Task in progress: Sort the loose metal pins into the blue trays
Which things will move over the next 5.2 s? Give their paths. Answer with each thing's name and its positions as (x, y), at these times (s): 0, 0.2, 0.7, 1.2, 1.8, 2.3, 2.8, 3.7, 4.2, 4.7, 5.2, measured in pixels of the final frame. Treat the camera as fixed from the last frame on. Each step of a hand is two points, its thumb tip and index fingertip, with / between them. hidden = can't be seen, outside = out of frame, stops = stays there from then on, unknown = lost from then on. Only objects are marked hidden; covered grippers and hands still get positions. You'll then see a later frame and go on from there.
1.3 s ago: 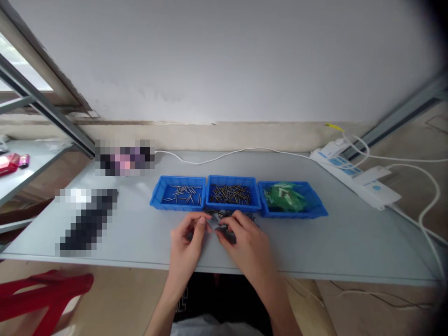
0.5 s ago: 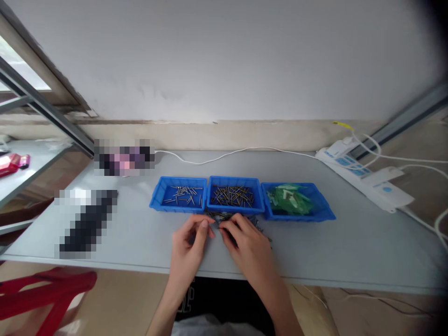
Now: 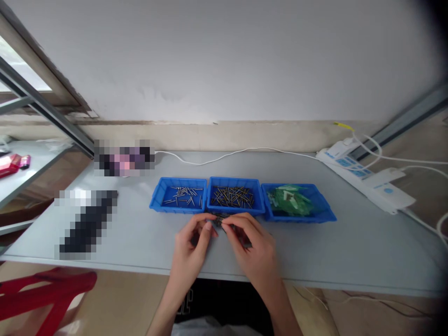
dark metal pin: (219, 222) (218, 225) (225, 227) (222, 228) (221, 230) (221, 231) (236, 204) hidden hidden hidden hidden
dark metal pin: hidden hidden hidden hidden hidden hidden hidden (219, 225) (225, 233) (221, 232) (219, 230)
left hand: (211, 223)/(215, 220) (213, 225)/(217, 224) (211, 223)/(210, 225) (216, 229)/(217, 229) (217, 231)/(220, 229) (217, 231)/(221, 230) (212, 225)/(216, 223) (216, 228)/(221, 225) (221, 235)/(225, 236) (219, 235)/(222, 236) (216, 232)/(220, 233)
right hand: (228, 224)/(223, 227) (227, 226)/(222, 230) (232, 228)/(225, 230) (232, 228)/(226, 227) (227, 235)/(222, 235) (227, 234)/(225, 232) (238, 209)/(236, 205) (226, 226)/(221, 229) (233, 235)/(228, 235) (225, 238)/(223, 231) (225, 235)/(221, 232)

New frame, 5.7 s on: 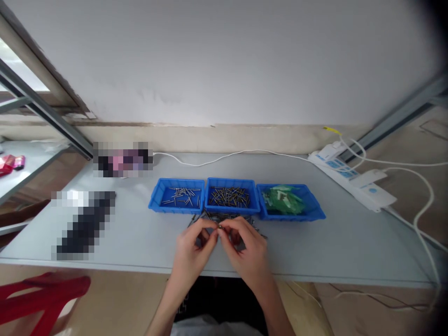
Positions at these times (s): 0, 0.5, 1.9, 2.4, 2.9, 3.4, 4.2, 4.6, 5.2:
dark metal pin: (219, 227) (231, 202) hidden hidden hidden hidden hidden hidden hidden
left hand: (214, 231)/(218, 232) (206, 224)/(211, 229) (211, 224)/(215, 227) (214, 230)/(219, 230) (215, 229)/(221, 231) (216, 230)/(221, 231) (208, 221)/(214, 225) (209, 222)/(215, 225) (214, 231)/(219, 230)
right hand: (224, 229)/(219, 230) (234, 206)/(232, 202) (227, 221)/(225, 223) (221, 230)/(217, 230) (225, 233)/(219, 224) (223, 231)/(219, 224) (226, 219)/(223, 221) (223, 228)/(221, 233) (221, 231)/(217, 228)

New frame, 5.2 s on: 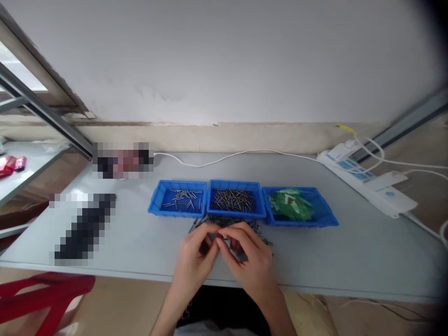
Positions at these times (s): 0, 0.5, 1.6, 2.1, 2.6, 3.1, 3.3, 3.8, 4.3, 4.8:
silver metal pin: (218, 235) (220, 236) (217, 231) (174, 203) hidden hidden hidden hidden hidden hidden
dark metal pin: hidden hidden hidden hidden hidden (205, 226) (206, 227) (210, 233) (223, 233) (226, 238)
left hand: (216, 237)/(222, 236) (217, 236)/(219, 239) (212, 232)/(214, 232) (173, 212)/(173, 203) (201, 230)/(202, 226) (202, 231)/(200, 232) (202, 230)/(200, 231) (207, 236)/(208, 235) (217, 232)/(216, 236) (221, 239)/(227, 238)

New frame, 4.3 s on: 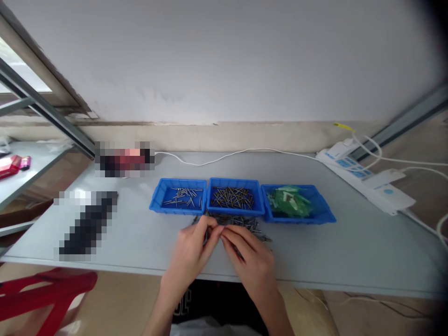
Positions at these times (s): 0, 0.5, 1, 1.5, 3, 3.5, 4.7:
silver metal pin: hidden hidden hidden hidden (236, 223) (229, 225) (222, 232)
left hand: (217, 228)/(216, 232) (220, 235)/(226, 234) (217, 233)/(223, 233) (217, 233)/(219, 235) (212, 229)/(216, 233) (222, 232)/(228, 221) (217, 234)/(224, 234)
right hand: (228, 235)/(221, 233) (229, 234)/(219, 227) (231, 232)/(221, 225) (231, 233)/(220, 227) (240, 223)/(238, 226) (238, 227)/(235, 230) (228, 236)/(222, 229)

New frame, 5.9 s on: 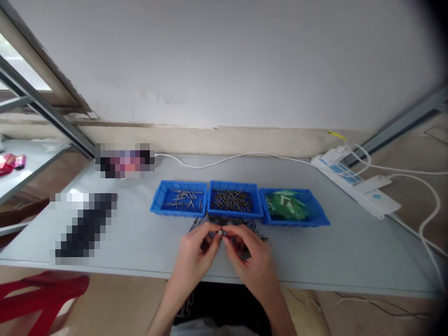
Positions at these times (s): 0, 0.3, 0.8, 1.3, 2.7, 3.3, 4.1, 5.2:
silver metal pin: (221, 232) (219, 231) (182, 199) hidden hidden hidden hidden hidden
dark metal pin: hidden hidden hidden hidden (228, 233) (224, 237) (223, 235) (244, 202)
left hand: (218, 235)/(223, 236) (216, 234)/(222, 234) (181, 206)/(180, 197) (206, 231)/(212, 226) (221, 236)/(228, 239) (221, 238)/(227, 242) (218, 237)/(223, 241) (205, 227)/(211, 226)
right hand: (228, 238)/(223, 232) (229, 238)/(223, 232) (229, 234)/(224, 230) (225, 234)/(224, 241) (233, 237)/(229, 240) (230, 241)/(225, 240) (230, 241)/(223, 237) (244, 209)/(243, 205)

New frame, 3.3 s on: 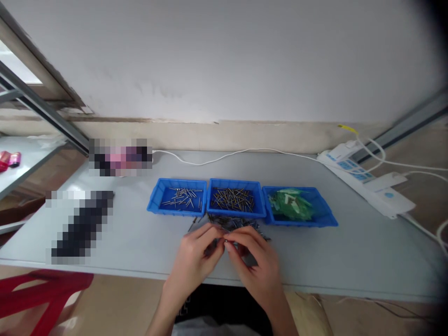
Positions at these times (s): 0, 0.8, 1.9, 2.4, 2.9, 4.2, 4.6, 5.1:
dark metal pin: (224, 238) (223, 236) (246, 202) hidden hidden hidden hidden hidden
silver metal pin: hidden hidden hidden hidden (222, 233) (210, 220) (218, 231) (225, 235)
left hand: (221, 238)/(228, 243) (218, 238)/(223, 242) (205, 227)/(211, 227) (206, 228)/(212, 228) (216, 236)/(221, 238) (210, 225)/(212, 226) (220, 233)/(224, 235) (221, 236)/(227, 236)
right hand: (230, 242)/(225, 242) (230, 243)/(224, 238) (246, 209)/(244, 205) (230, 229)/(227, 235) (227, 232)/(227, 237) (239, 225)/(230, 232) (241, 234)/(232, 232) (232, 242)/(228, 235)

